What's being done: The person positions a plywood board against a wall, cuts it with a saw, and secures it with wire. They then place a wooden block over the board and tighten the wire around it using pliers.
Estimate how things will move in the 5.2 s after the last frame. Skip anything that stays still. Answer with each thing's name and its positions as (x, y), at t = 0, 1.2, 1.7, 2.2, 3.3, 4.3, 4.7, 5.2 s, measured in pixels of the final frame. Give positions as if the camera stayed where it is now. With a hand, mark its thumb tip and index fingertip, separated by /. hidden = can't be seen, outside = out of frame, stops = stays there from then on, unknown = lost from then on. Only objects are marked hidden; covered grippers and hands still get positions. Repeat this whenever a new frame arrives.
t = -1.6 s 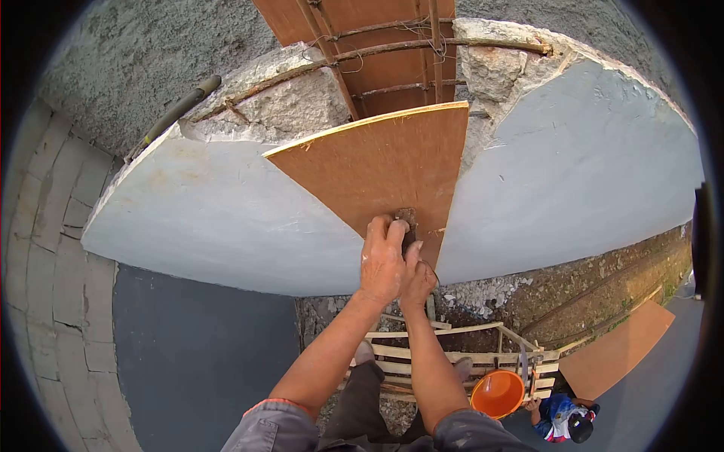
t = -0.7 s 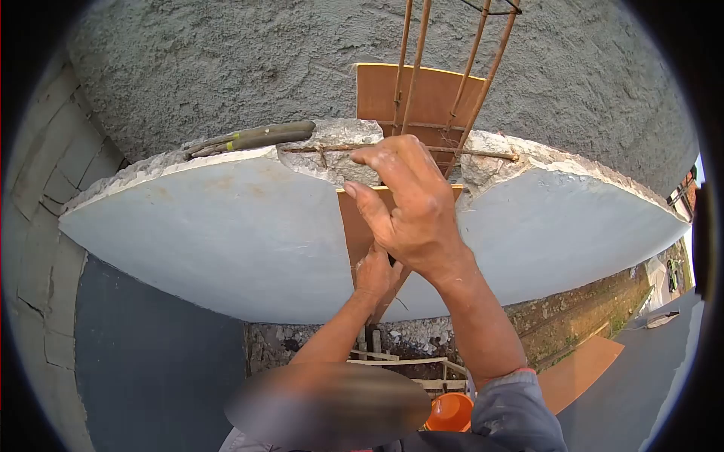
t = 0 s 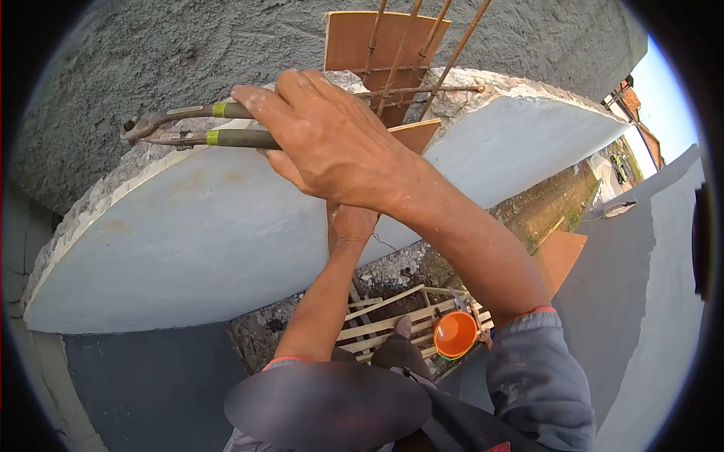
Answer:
pliers with dark and green handles: (221, 125) (375, 261) (381, 263) (377, 262) (372, 267) (375, 265) (388, 268) (375, 257)
left hand: (382, 208)/(363, 199) (380, 207)/(355, 212) (376, 205)/(354, 210) (373, 207)/(354, 210) (367, 213)/(359, 231) (360, 216)/(345, 227) stops
right hand: (278, 149)/(260, 114) (378, 278)/(381, 255) (385, 275)/(380, 277) (380, 288)/(389, 266) (371, 286)/(372, 288) (378, 278)/(382, 273) (392, 275)/(376, 271) (381, 267)/(380, 252)

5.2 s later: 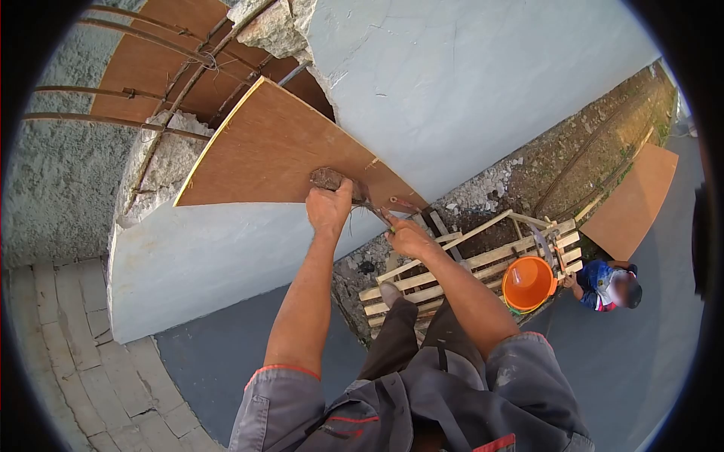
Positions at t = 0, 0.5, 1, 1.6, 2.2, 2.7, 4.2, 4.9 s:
pliers with dark and green handles: (385, 220) (376, 222) (376, 236) (381, 236) (379, 227) (385, 222) (385, 217) (388, 224)
left hand: (344, 183)/(333, 198) (344, 180)/(335, 194) (345, 179)/(337, 196) (375, 202)/(344, 209) (386, 209)/(382, 219) (390, 209)/(392, 218) (401, 211)/(401, 225) (353, 228)/(340, 225)
right hand: (387, 234)/(391, 212) (375, 240)/(385, 231) (368, 251)/(365, 249) (379, 246)/(375, 248) (383, 265)/(395, 249) (393, 262)/(410, 240) (403, 255)/(406, 222) (403, 261)/(406, 223)

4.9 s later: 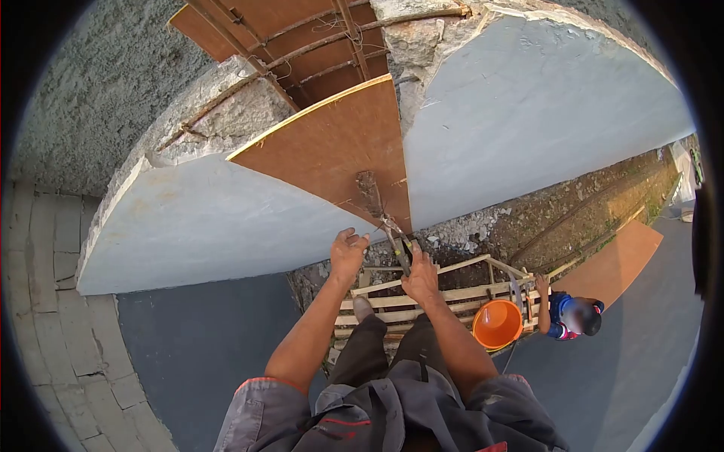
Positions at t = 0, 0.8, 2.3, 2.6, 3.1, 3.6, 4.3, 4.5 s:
pliers with dark and green handles: (397, 241) (409, 257) (392, 245) stops
left hand: (367, 236)/(352, 231) (327, 199)/(317, 195) (380, 197)/(318, 196) (383, 196)/(317, 190) (379, 197)/(329, 188) (404, 235)/(403, 250) (398, 237)/(391, 244) (404, 238)/(395, 241)
right hand: (403, 278)/(414, 244) (403, 276)/(407, 257) (387, 264)/(395, 237) (387, 254)/(394, 235) (388, 265)/(376, 257) (398, 264)/(385, 264) (379, 278)/(381, 274) (382, 279)/(384, 275)

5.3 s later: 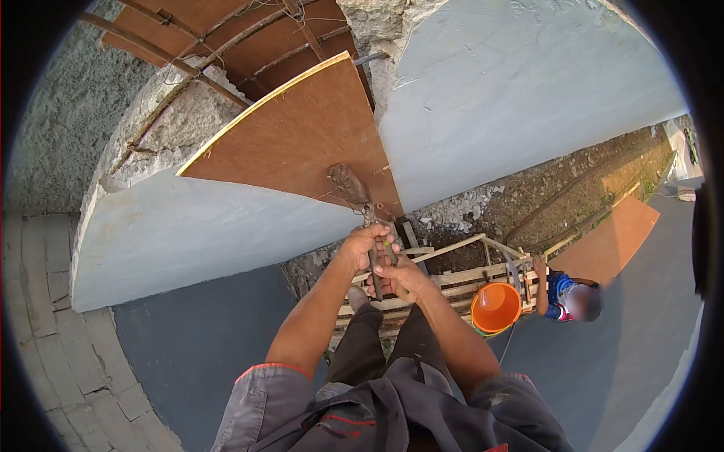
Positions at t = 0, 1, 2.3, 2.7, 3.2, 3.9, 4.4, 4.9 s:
pliers with dark and green handles: (379, 242) (375, 230) (479, 297) (497, 294) (479, 301) (491, 297) (492, 308) (476, 291)
left hand: (388, 228)/(389, 230) (361, 178)/(336, 189) (394, 251)/(399, 252) (401, 262)/(408, 274) (395, 282)/(403, 284) (410, 286)/(413, 286) (462, 296)/(460, 287) (469, 446)/(489, 405)
right hand: (374, 264)/(372, 267) (370, 240)/(378, 232) (472, 311)/(475, 315) (495, 308)/(496, 311) (482, 316)/(486, 316) (490, 313)/(492, 315) (489, 326)/(494, 323) (467, 301)/(469, 302)

